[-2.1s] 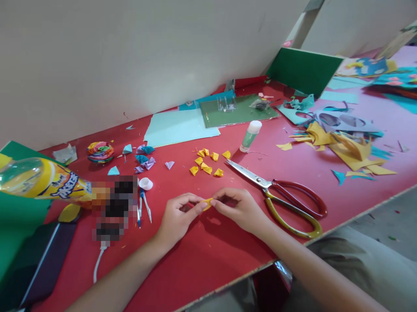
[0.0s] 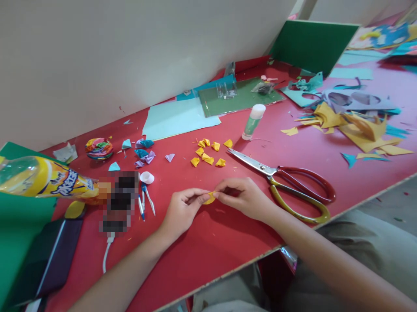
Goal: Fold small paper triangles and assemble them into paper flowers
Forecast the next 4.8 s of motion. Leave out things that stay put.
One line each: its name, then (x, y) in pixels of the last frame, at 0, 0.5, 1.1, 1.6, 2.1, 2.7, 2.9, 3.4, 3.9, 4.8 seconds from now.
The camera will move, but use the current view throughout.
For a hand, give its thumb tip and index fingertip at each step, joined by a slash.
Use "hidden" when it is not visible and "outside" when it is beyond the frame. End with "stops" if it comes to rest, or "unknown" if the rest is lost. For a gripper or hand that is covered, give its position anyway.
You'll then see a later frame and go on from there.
yellow folded paper piece: (209, 198) (210, 206) (210, 206) (210, 207) (211, 208) (211, 205) (209, 207) (209, 208) (208, 203) (209, 194)
left hand: (210, 195)/(212, 193) (208, 199)/(210, 198) (208, 200)/(210, 201) (207, 201)/(207, 202) (207, 202)/(208, 204) (204, 205)/(207, 205) (204, 205)/(205, 202) (205, 200)/(208, 202) (207, 197)/(211, 199) (205, 195)/(208, 193)
right hand: (216, 194)/(215, 198) (217, 198)/(214, 200) (219, 200)/(214, 203) (218, 200)/(214, 203) (219, 201)/(214, 202) (226, 193)/(217, 197) (217, 198)/(214, 201) (215, 199)/(212, 199) stops

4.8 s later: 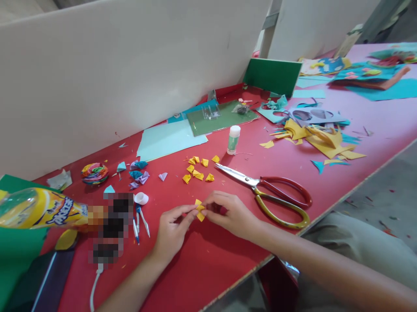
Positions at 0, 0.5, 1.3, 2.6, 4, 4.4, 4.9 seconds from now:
yellow folded paper piece: (200, 211) (202, 214) (205, 217) (206, 230) (208, 230) (208, 231) (203, 228)
left hand: (197, 212)/(199, 209) (199, 214)/(202, 210) (204, 220)/(203, 219) (206, 222)/(204, 219) (204, 229)/(207, 228) (203, 228)/(205, 230) (202, 224)/(202, 228)
right hand: (205, 211)/(204, 211) (207, 213)/(203, 212) (209, 214)/(204, 219) (210, 219)/(206, 219) (217, 225)/(214, 226) (216, 222)/(213, 221) (208, 223)/(208, 223)

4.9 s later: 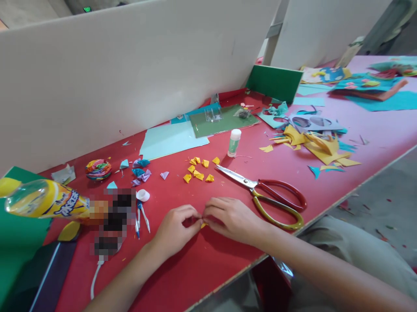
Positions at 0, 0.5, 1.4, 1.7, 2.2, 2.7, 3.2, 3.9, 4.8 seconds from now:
yellow folded paper piece: (203, 224) (206, 218) (205, 213) (206, 214) (206, 218) (202, 220) (203, 217) (207, 223) (210, 238)
left hand: (202, 221)/(201, 225) (202, 217)/(203, 220) (202, 215)/(206, 213) (204, 217)/(208, 216) (206, 221)/(205, 222) (208, 222)/(205, 218) (210, 227)/(204, 212) (204, 218)/(204, 220) (208, 231)/(207, 235)
right hand: (208, 220)/(207, 220) (209, 215)/(204, 218) (212, 212)/(209, 212) (212, 212)/(208, 212) (211, 217)/(206, 220) (208, 216)/(204, 219) (212, 216)/(208, 218) (214, 217)/(210, 220) (215, 230)/(214, 234)

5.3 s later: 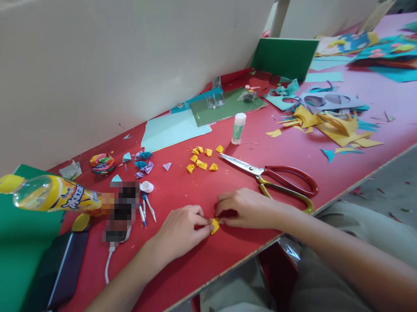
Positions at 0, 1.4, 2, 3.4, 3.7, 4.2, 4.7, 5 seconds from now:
yellow folded paper piece: (214, 225) (211, 215) (210, 209) hidden hidden (200, 193) (201, 201) (196, 196)
left hand: (211, 224)/(212, 231) (209, 213)/(213, 212) (210, 214)/(215, 211) (211, 216)/(206, 221) (212, 218)/(208, 224) (197, 197)/(195, 189) (200, 202)/(201, 202) (195, 199)/(195, 202)
right hand: (225, 217)/(220, 219) (215, 209)/(215, 213) (218, 208)/(215, 213) (216, 215)/(213, 220) (215, 214)/(214, 222) (219, 196)/(215, 191) (216, 197)/(215, 202) (213, 200)/(213, 205)

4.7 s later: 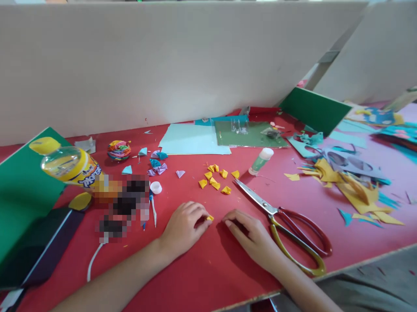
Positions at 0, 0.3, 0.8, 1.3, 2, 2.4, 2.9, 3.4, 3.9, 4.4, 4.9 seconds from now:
yellow folded paper piece: (210, 218) (205, 212) (202, 180) stops
lilac folded paper triangle: (180, 173) (180, 173) (180, 173) (180, 173) (180, 173) (180, 173) (180, 173) (180, 173) (175, 177) (170, 180) (181, 172)
purple folded paper triangle: hidden hidden hidden hidden hidden (200, 199) (232, 227) (230, 222) (235, 223) (199, 201) (203, 201)
cluster of purple folded paper pieces: (157, 171) (157, 171) (157, 171) (156, 164) (189, 180) stops
left hand: (210, 220)/(210, 219) (205, 214)/(204, 218) (210, 224)/(210, 203) (164, 165)/(155, 171) (195, 183)/(189, 181) (203, 206)/(203, 200) (235, 229)/(230, 225) (231, 224)/(229, 211) (206, 211)/(201, 205) (178, 181)/(168, 176) (182, 183)/(175, 173)
right hand: (229, 220)/(226, 226) (226, 223)/(223, 228) (223, 229)/(217, 232) (233, 230)/(228, 237) (236, 230)/(234, 237) (240, 231)/(237, 238) (238, 231)/(232, 219) (239, 230)/(235, 223) (235, 212)/(231, 216) (199, 197)/(194, 198) (202, 194)/(198, 196)

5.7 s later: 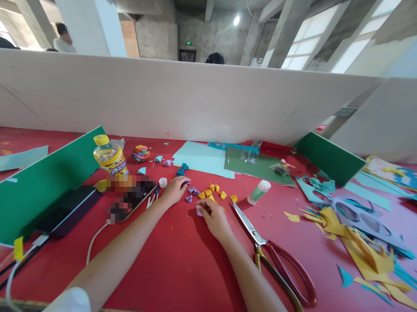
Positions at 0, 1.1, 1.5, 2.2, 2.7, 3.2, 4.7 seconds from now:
lilac folded paper triangle: (186, 184) (204, 196) (204, 204) (204, 204) (204, 205) (203, 206) (199, 217)
purple folded paper triangle: (199, 211) (208, 206) (205, 211) (204, 212) (206, 211) (204, 213) (200, 222)
left hand: (185, 184)/(191, 181) (205, 197)/(204, 192) (203, 204)/(206, 199) (201, 204)/(203, 198) (204, 206)/(206, 203) (202, 206)/(205, 207) (202, 219)/(194, 210)
right hand: (199, 205)/(197, 206) (209, 201)/(203, 199) (207, 201)/(203, 200) (207, 200)/(202, 201) (206, 201)/(202, 205) (206, 202)/(202, 206) (203, 217)/(196, 213)

